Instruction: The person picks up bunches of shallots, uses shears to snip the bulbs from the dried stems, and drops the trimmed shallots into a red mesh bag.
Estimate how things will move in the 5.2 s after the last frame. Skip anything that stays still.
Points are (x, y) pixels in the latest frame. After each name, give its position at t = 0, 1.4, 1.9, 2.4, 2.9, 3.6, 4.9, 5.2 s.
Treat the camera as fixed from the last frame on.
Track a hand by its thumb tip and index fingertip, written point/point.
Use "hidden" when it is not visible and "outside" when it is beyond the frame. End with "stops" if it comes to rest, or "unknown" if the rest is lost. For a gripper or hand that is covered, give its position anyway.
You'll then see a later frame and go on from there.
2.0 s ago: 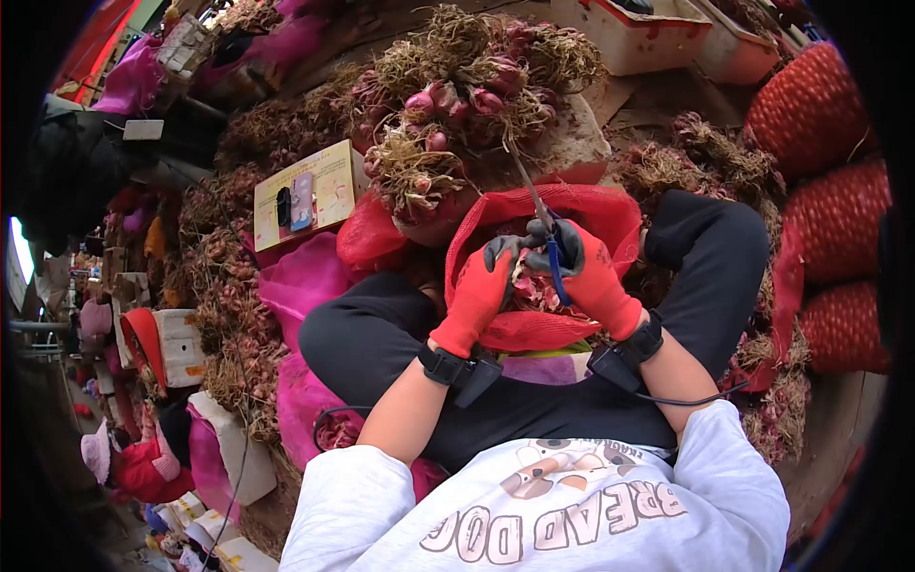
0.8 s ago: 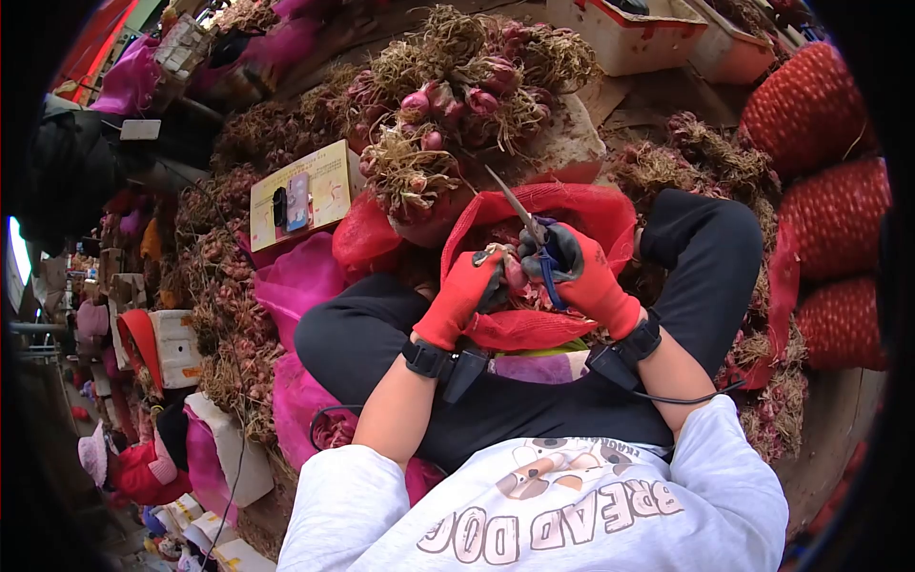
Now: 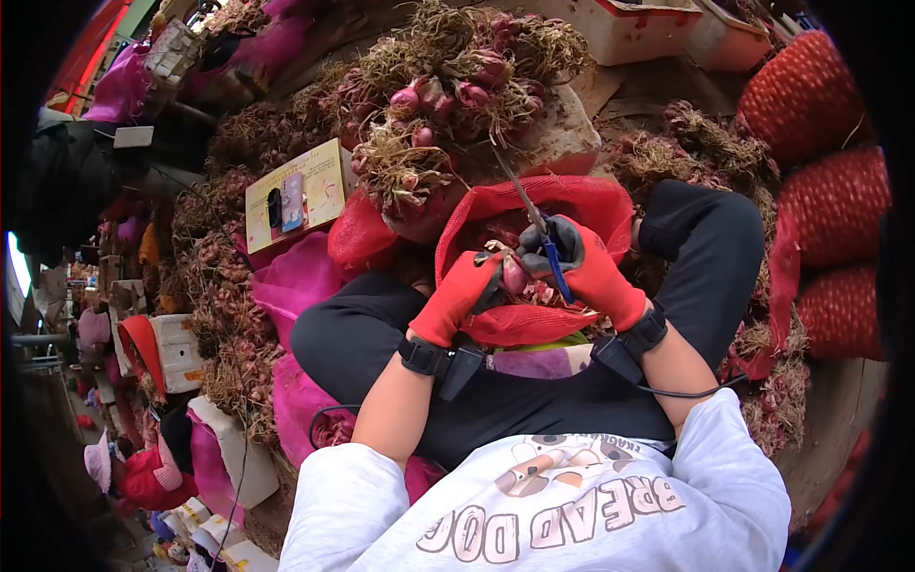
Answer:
blue-handled shears: (540, 226) (515, 268) (560, 218) (567, 211) (529, 225) (551, 213) (543, 226) (568, 181)
single purple shallot: (512, 273) (518, 300) (518, 298) (535, 251) (524, 262) (506, 247) hidden hidden
left hand: (502, 254)/(508, 274) (519, 288)/(531, 284) (524, 306)/(530, 313) (528, 262)/(515, 229) (532, 284)/(533, 251) (500, 251)/(510, 209) (306, 420)/(282, 408) (252, 312)/(229, 286)
right hand: (532, 263)/(529, 237) (530, 282)/(528, 258) (546, 254)/(544, 236) (551, 244)/(550, 227) (538, 246)/(547, 221) (549, 238)/(560, 222) (544, 256)/(548, 234) (588, 212)/(596, 176)

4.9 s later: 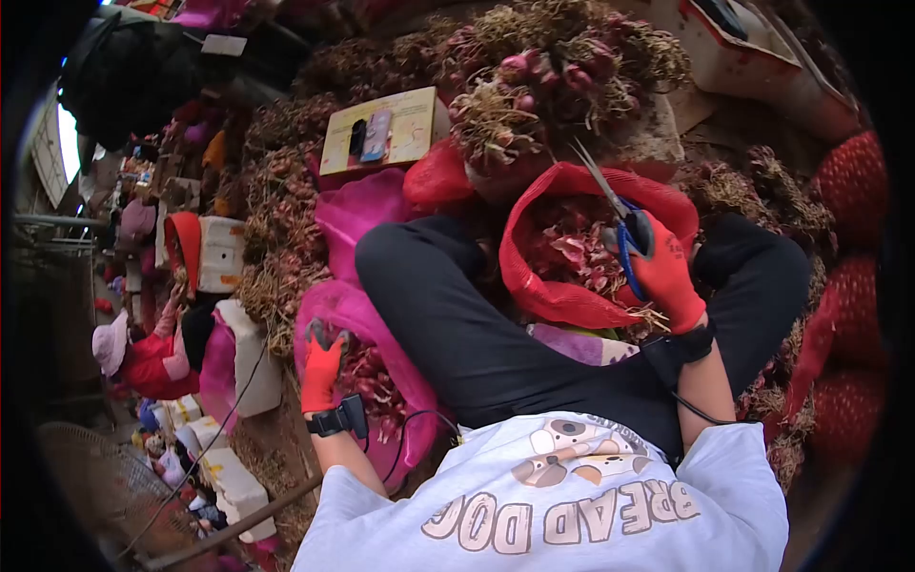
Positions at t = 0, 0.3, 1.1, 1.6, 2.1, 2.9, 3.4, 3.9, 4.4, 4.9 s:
blue-handled shears: (619, 210) (651, 176) (597, 94) (568, 97) (636, 151) (629, 260) (627, 261) (639, 253) (622, 219) (618, 240)
pink double-bulb shallot: hidden hidden (498, 49) (481, 63) (592, 207) (571, 212) (569, 208) (587, 217) (594, 240) (547, 187)
left hand: (336, 339)/(316, 322) (329, 213)/(311, 185) (509, 57)/(503, 35) (468, 43)/(486, 54) (587, 198)/(602, 187) (554, 188)/(572, 194) (544, 183)/(567, 191) (567, 196)/(588, 207) (581, 213)/(606, 221) (524, 172)/(549, 177)
right hand: (614, 237)/(622, 219) (662, 209)/(676, 179) (602, 96)/(593, 127) (561, 109)/(563, 120) (616, 184)/(609, 181) (626, 274)/(618, 282) (638, 261)/(613, 298) (636, 263)/(628, 274) (602, 240)/(601, 221) (606, 267)/(624, 243)

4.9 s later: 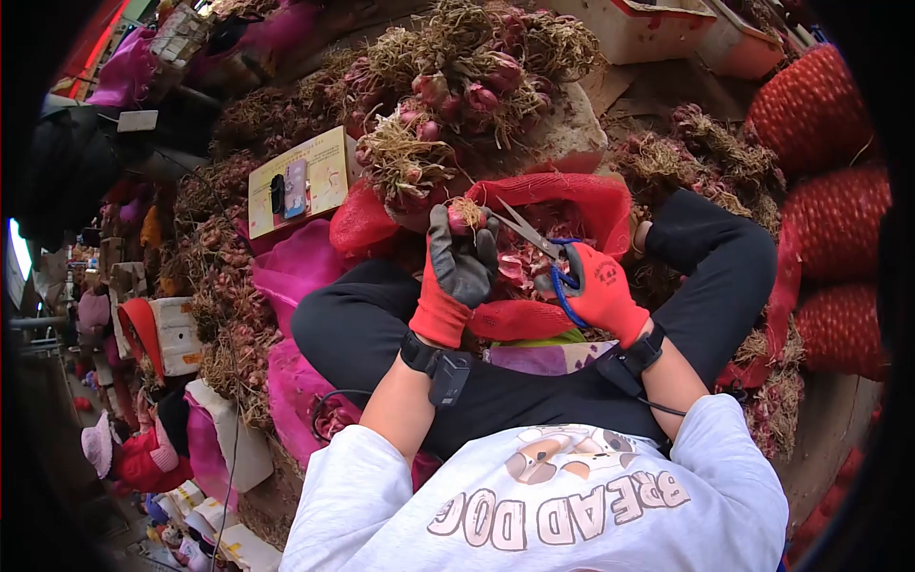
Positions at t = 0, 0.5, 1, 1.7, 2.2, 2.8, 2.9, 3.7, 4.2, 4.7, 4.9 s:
blue-handled shears: (552, 252) (552, 258) (568, 267) (565, 262) (564, 261) (567, 257) (564, 261) stops
pink double-bulb shallot: (465, 217) (490, 233) (495, 225) (502, 225) (502, 224) (501, 226) (500, 226) (487, 250) (487, 219) (491, 219) (494, 223)
left hand: (438, 208)/(465, 206) (475, 232)/(486, 219) (474, 225)/(485, 206) (489, 229)/(485, 206) (511, 243)/(498, 207) (512, 239)/(495, 205) (510, 241)/(494, 206) (474, 224)/(509, 225) (481, 219)/(477, 192) (499, 233)/(483, 200) (503, 240)/(490, 200)
right hand: (545, 284)/(559, 253) (548, 286)/(565, 259) (560, 294)/(572, 275) (558, 296)/(579, 279) (561, 286)/(580, 262) (557, 285)/(576, 262) (558, 287)/(576, 265) (566, 295)/(582, 263) (563, 294)/(576, 269) (560, 295)/(568, 276) (565, 296)/(569, 277)

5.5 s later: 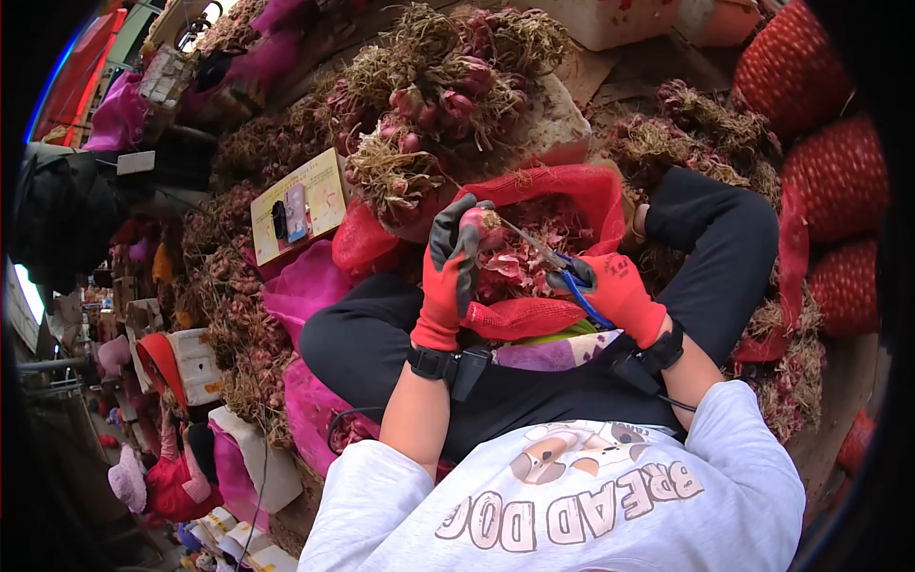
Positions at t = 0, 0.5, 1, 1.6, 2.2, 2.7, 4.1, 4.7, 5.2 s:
blue-handled shears: (555, 260) (550, 266) (551, 267) (558, 261) (558, 256) (557, 255) (561, 255) (550, 231) (566, 213)
pink double-bulb shallot: (482, 227) (472, 235) (473, 232) (481, 236) (482, 237) (482, 233) (485, 238) (528, 271) (520, 245)
left hand: (474, 227)/(472, 198) (436, 220)/(472, 204) (443, 219)/(469, 199) (472, 227)/(485, 206) (460, 232)/(481, 208) (468, 226)/(475, 204) (473, 224)/(479, 204) (519, 274)/(523, 234) (526, 268)/(522, 238)
right hand: (555, 289)/(562, 273) (546, 300)/(556, 275) (551, 300)/(555, 281) (560, 284)/(574, 269) (556, 288)/(571, 275) (555, 286)/(566, 272) (564, 283)/(585, 260) (540, 246)/(529, 242) (552, 248)/(538, 229)

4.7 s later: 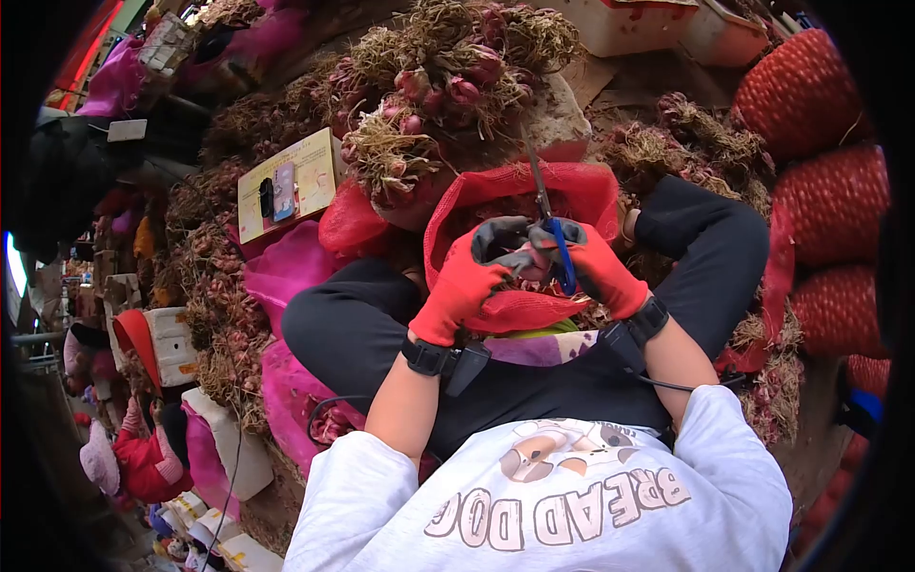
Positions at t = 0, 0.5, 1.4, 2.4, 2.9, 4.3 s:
blue-handled shears: (550, 223) (568, 207) (582, 207) (559, 213) (562, 209) (568, 211)
pink double-bulb shallot: (526, 262) (519, 235) (532, 242) (525, 237) (533, 245) (558, 238)
left hand: (517, 263)/(524, 223) (523, 259)/(521, 228) (518, 238)/(541, 242) (529, 252)/(520, 213) (539, 266)/(523, 223) (544, 263)/(536, 232)
right hand: (540, 237)/(527, 233) (552, 240)/(538, 221) (559, 236)/(539, 207) (552, 235)/(543, 219) (561, 244)/(546, 236) (574, 229)/(561, 233)

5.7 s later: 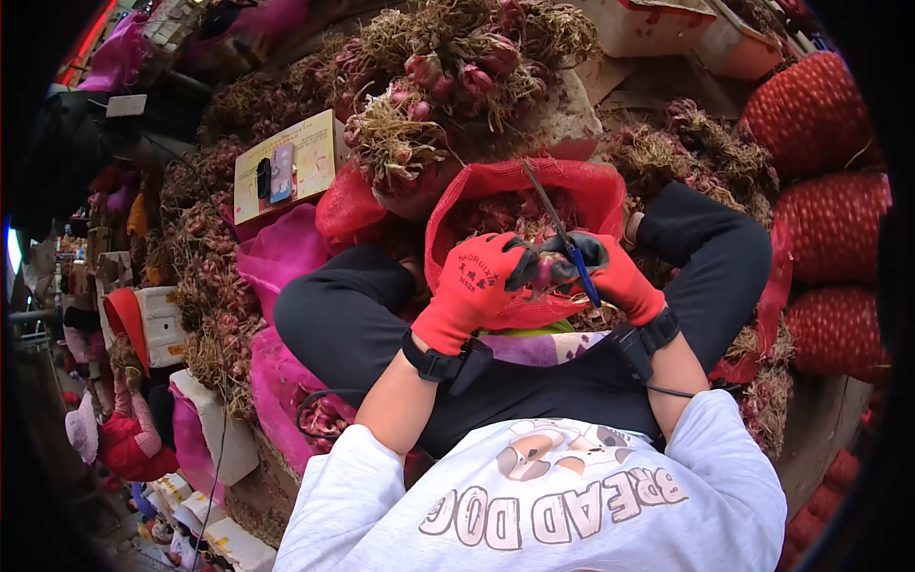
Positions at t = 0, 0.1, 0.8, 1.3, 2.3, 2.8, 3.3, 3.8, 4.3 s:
blue-handled shears: (568, 243) (577, 229) (567, 247) (586, 239) (576, 254) (585, 222) (573, 236) (587, 209) (577, 213)
pink double-bulb shallot: (548, 269) (543, 267) (551, 270) (549, 273) (559, 310) (552, 265) (544, 273) (549, 238) (540, 231)
left hand: (523, 284)/(527, 250) (516, 273)/(514, 241) (525, 286)/(530, 264) (511, 262)/(511, 244) (521, 281)/(528, 258) (517, 262)/(527, 254) (521, 268)/(528, 245) (504, 227)/(504, 212) (534, 247)/(523, 227)
right hand: (558, 276)/(549, 251) (564, 270)/(551, 248) (557, 278)/(549, 252) (566, 278)/(552, 249) (584, 309)/(550, 278) (577, 265)/(552, 241) (571, 283)/(550, 253) (582, 239)/(554, 219) (563, 242)/(544, 219)

